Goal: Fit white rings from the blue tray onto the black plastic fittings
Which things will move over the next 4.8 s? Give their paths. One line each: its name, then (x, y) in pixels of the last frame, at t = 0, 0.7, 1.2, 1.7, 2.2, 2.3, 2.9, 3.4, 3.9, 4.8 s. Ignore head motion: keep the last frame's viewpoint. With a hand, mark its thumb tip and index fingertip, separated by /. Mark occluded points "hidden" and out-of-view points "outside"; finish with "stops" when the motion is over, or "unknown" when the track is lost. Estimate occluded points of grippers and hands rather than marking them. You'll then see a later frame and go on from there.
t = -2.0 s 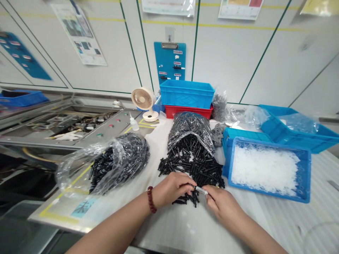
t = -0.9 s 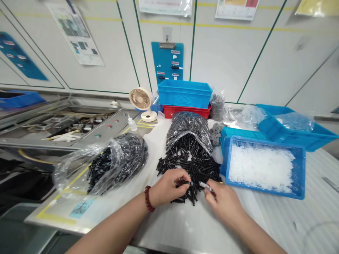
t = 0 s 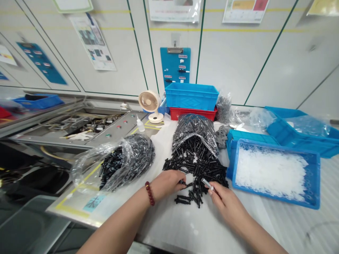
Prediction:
thin metal rod for white rings: (211, 187) (210, 190) (209, 194) (209, 196) (213, 199) (213, 199) (211, 197) (207, 192) (205, 192) (214, 200)
handful of black plastic fittings: (183, 183) (188, 175) (189, 183) (192, 188) (195, 190) (195, 191) (194, 187) (191, 184) (191, 185) (194, 188)
left hand: (183, 185)/(185, 185) (193, 175)/(189, 176) (194, 186)/(193, 188) (197, 191)/(197, 193) (199, 194)/(198, 195) (200, 194)/(198, 196) (198, 192)/(199, 193) (196, 186)/(197, 191) (195, 187)/(197, 192) (198, 191)/(200, 195)
right hand: (210, 189)/(208, 193) (212, 193)/(208, 198) (211, 196)/(209, 203) (209, 198)/(207, 205) (207, 196)/(212, 205) (206, 196)/(212, 205) (209, 196)/(209, 202) (207, 194)/(207, 203) (207, 193)/(204, 200) (206, 195)/(214, 205)

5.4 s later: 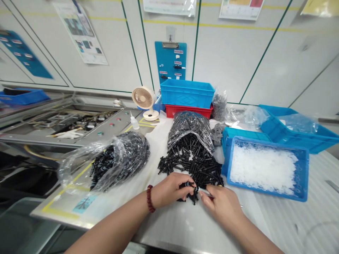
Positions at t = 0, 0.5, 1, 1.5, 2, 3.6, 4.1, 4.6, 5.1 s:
thin metal rod for white rings: (209, 195) (209, 194) (208, 194) (208, 195) (211, 189) (224, 204) (261, 215) (302, 227) outside
handful of black plastic fittings: (189, 185) (189, 185) (190, 185) (190, 187) (193, 185) (77, 163) hidden hidden hidden
left hand: (192, 189)/(195, 191) (193, 187)/(195, 190) (194, 188)/(198, 191) (194, 189)/(198, 191) (195, 188)/(194, 187) (83, 160)/(91, 148) outside/(156, 241) outside (223, 171)/(224, 160)
right hand: (201, 191)/(209, 200) (202, 191)/(209, 200) (201, 191)/(208, 199) (201, 192)/(206, 200) (202, 190)/(201, 182) (218, 186)/(220, 187) unknown

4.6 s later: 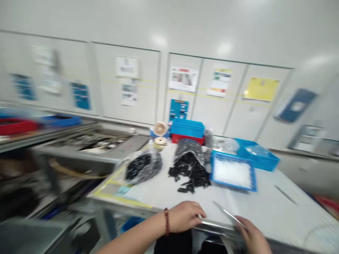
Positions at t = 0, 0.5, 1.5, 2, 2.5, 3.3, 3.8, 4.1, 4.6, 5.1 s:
thin metal rod for white rings: (249, 197) (270, 204) (264, 180) (260, 176) (258, 176) (226, 191) (219, 192) (219, 189) (264, 186) (264, 184)
left hand: (203, 222)/(209, 222) (211, 170)/(212, 166) (210, 178)/(214, 175) (210, 178)/(214, 176) (210, 178)/(214, 176) (216, 187)/(212, 190) (220, 194)/(219, 197) (219, 191)/(218, 194) (215, 185)/(218, 177) (215, 184)/(218, 177)

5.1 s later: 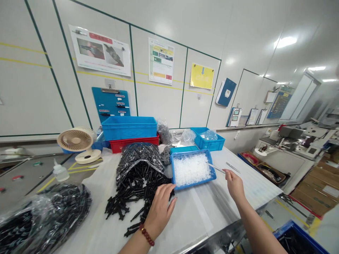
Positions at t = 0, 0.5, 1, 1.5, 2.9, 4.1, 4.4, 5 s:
thin metal rod for white rings: (218, 169) (218, 168) (217, 171) (219, 169) (201, 185) (178, 201) (182, 201) (184, 203)
left hand: (174, 197)/(176, 186) (174, 197)/(177, 187) (174, 197)/(177, 187) (175, 197)/(178, 187) (175, 196)/(177, 187) (179, 205)/(178, 209) (181, 204)/(181, 213) (182, 205)/(185, 207)
right hand: (227, 169)/(221, 170) (226, 169)/(221, 170) (225, 170)/(218, 173) (225, 171)/(222, 171) (212, 181)/(208, 187) (180, 199)/(175, 192) (183, 198)/(178, 191) (184, 203)/(180, 195)

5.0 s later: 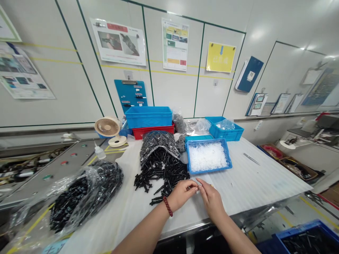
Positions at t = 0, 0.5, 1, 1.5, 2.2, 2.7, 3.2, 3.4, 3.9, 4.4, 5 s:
thin metal rod for white rings: (199, 186) (206, 182) (206, 182) (206, 183) (210, 191) (210, 189) (213, 190) (212, 190) (205, 187) (204, 186) (201, 185)
left hand: (198, 187)/(200, 190) (188, 177)/(190, 178) (188, 176)/(190, 177) (187, 177)/(191, 178) (198, 189)/(194, 192) (192, 183)/(196, 184) (196, 186)/(199, 187) (196, 180)/(196, 182) (191, 176)/(192, 178) (189, 174)/(189, 175) (188, 173)/(188, 173)
right hand: (200, 186)/(195, 178) (225, 185)/(218, 183) (222, 187)/(216, 185) (220, 188)/(214, 186) (227, 183)/(223, 190) (226, 190)/(220, 188) (231, 190)/(225, 188) (227, 192)/(222, 190) (217, 194)/(213, 191) (216, 193)/(212, 189) (214, 192)/(211, 188)

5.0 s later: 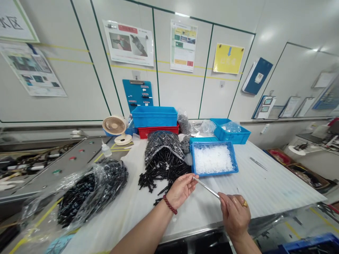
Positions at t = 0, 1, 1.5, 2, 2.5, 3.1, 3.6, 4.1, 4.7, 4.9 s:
thin metal rod for white rings: (207, 188) (196, 178) (246, 169) (247, 169) (247, 169) (239, 167) (234, 170) (215, 190) (205, 192) (217, 176)
left hand: (193, 175)/(194, 175) (202, 184)/(203, 179) (200, 182)/(200, 179) (199, 181)/(198, 178) (199, 180)/(198, 178) (200, 181)/(199, 178) (197, 181)/(198, 177) (205, 192)/(199, 196) (206, 195)/(204, 193) (202, 188)/(203, 177)
right hand: (220, 197)/(217, 192) (214, 182)/(207, 182) (259, 171)/(252, 173) (259, 168)/(252, 171) (259, 168)/(252, 171) (249, 167)/(244, 171) (246, 169)/(240, 174) (226, 182)/(223, 189) (208, 190)/(202, 186) (234, 180)/(228, 181)

